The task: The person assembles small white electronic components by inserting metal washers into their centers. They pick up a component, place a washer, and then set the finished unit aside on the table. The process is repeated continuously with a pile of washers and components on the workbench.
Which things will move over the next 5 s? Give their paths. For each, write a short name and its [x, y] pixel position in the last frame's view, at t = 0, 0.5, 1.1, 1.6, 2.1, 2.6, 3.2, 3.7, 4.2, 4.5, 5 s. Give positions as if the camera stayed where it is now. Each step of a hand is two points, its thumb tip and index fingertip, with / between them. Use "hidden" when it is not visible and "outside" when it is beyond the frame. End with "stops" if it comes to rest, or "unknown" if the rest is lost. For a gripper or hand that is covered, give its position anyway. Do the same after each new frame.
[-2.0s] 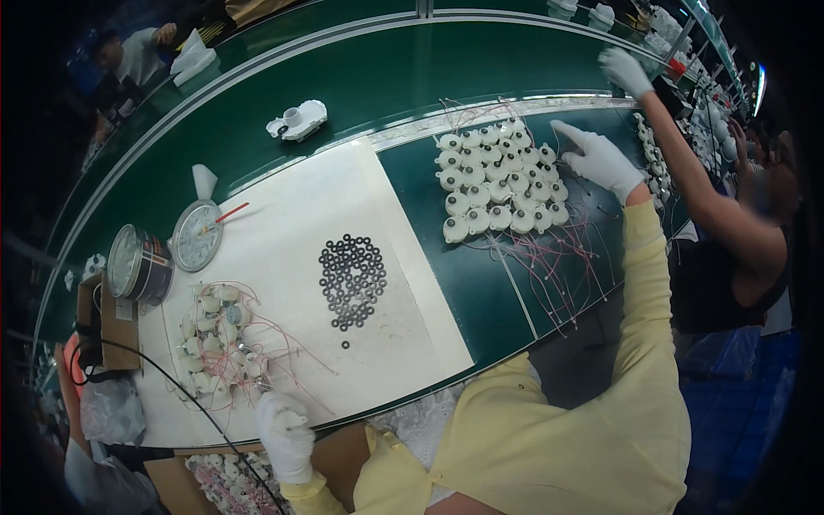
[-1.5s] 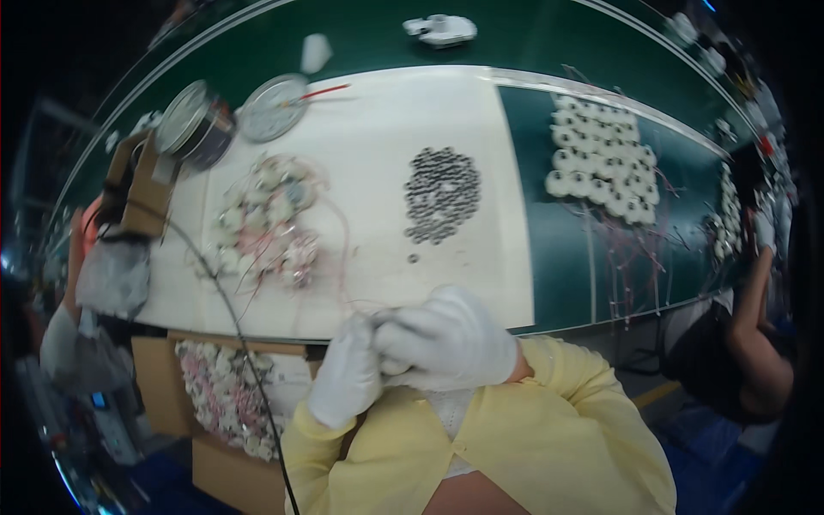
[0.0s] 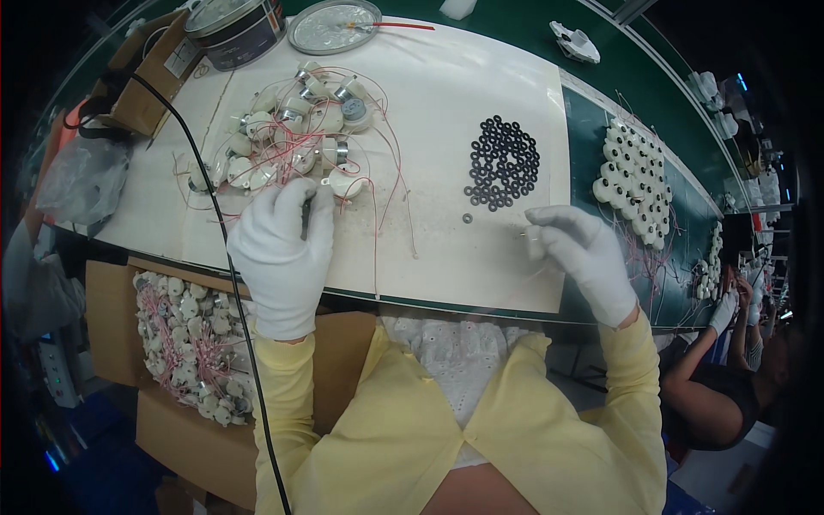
white round motor with red wires: [536, 242] [517, 230] [492, 251] [485, 255] [538, 242] [560, 246] [664, 179] [661, 177] [663, 178] [665, 178] hidden
white round motor with red wires: [308, 212] [329, 230] [334, 231] [327, 231] [317, 229] [302, 229] [285, 233] hidden hidden hidden hidden
small black washer: [466, 218] [466, 218] [466, 218] [466, 218] [466, 218] [576, 237] [673, 179] [671, 178] [668, 178] [667, 177] hidden
left hand: [318, 194]/[311, 189] [348, 210]/[332, 213] [345, 213]/[333, 211] [345, 212]/[332, 207] [339, 211]/[327, 205] [317, 214]/[311, 204] [294, 214]/[297, 209] [279, 211]/[284, 213] [278, 212]/[284, 212] [279, 214]/[283, 212] [276, 208]/[271, 200]
right hand: [537, 234]/[524, 214] [525, 215]/[506, 206] [485, 255]/[495, 233] [482, 255]/[499, 242] [561, 230]/[558, 215] [553, 258]/[565, 228] [663, 184]/[656, 163] [657, 174]/[653, 168] [648, 149]/[661, 127] [683, 139]/[687, 117] [676, 142]/[687, 110]

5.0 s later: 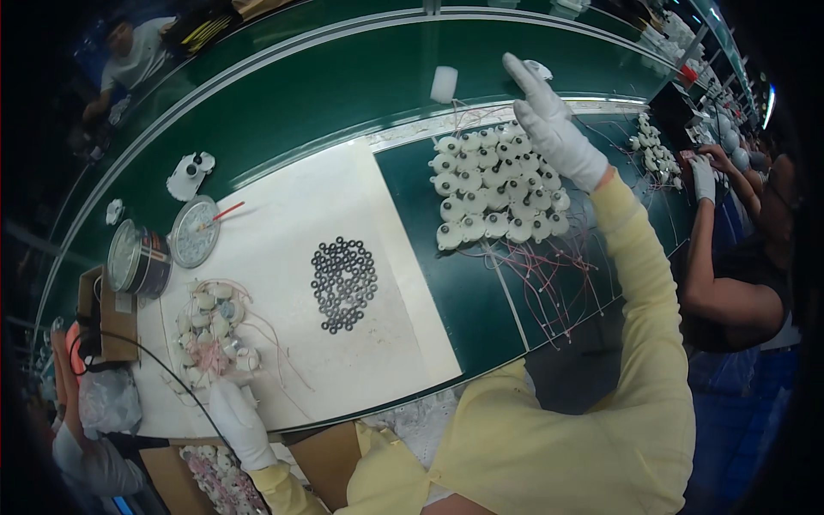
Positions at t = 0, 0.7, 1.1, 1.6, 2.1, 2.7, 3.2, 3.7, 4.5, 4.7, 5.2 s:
white round motor with red wires: hidden [252, 425] [345, 373] [413, 330] [409, 319] [397, 301] [374, 306] [392, 306] [423, 326] [425, 321] [583, 124]
white round motor with red wires: [247, 360] [247, 360] [249, 357] [265, 369] [281, 380] [275, 398] [275, 397] [279, 396] [272, 398] [270, 393] [268, 392]
small black washer: hidden hidden hidden hidden hidden hidden hidden hidden [421, 321] [422, 318] [580, 121]
left hand: [231, 385]/[228, 379] [270, 414]/[309, 405] [248, 358]/[243, 353] [278, 347]/[269, 345] [295, 364]/[276, 370] [295, 372]/[269, 379] [296, 371]/[269, 378] [296, 376]/[273, 377] [291, 374]/[270, 376] [286, 375]/[267, 375] [279, 376]/[265, 375]
right hand: [499, 119]/[498, 66] [276, 455]/[207, 399] [411, 356]/[403, 365] [413, 306]/[405, 284] [404, 337]/[405, 303] [396, 292]/[394, 283] [387, 302]/[365, 297] [417, 309]/[396, 301] [484, 341]/[451, 332] [427, 337]/[420, 306] [583, 129]/[574, 111]

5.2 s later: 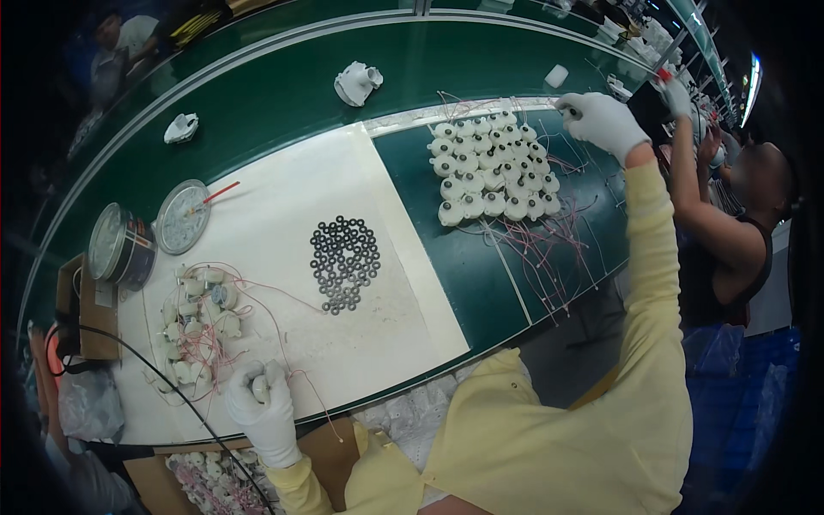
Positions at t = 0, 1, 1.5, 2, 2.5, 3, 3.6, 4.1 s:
white round motor with red wires: [569, 115] [525, 118] [522, 118] [520, 121] hidden hidden hidden hidden
white round motor with red wires: [261, 386] [258, 392] [259, 392] [258, 391] [258, 389] [277, 383] [296, 373] [302, 379]
red-handled brush: [215, 196] [215, 196] [215, 196] [215, 196] [215, 196] [215, 196] [206, 196] [173, 193]
left hand: [272, 369]/[257, 368] [268, 376]/[253, 374] [269, 376]/[253, 374] [268, 375]/[254, 373] [269, 374]/[254, 371] [283, 364]/[268, 367] [303, 361]/[283, 365] [309, 364]/[286, 368]
right hand: [569, 119]/[560, 103] [539, 125]/[508, 105] [522, 120]/[512, 105] [524, 117]/[518, 105] [484, 127]/[485, 101] [498, 98]/[486, 73] [229, 192]/[224, 158] [173, 167]/[190, 180]

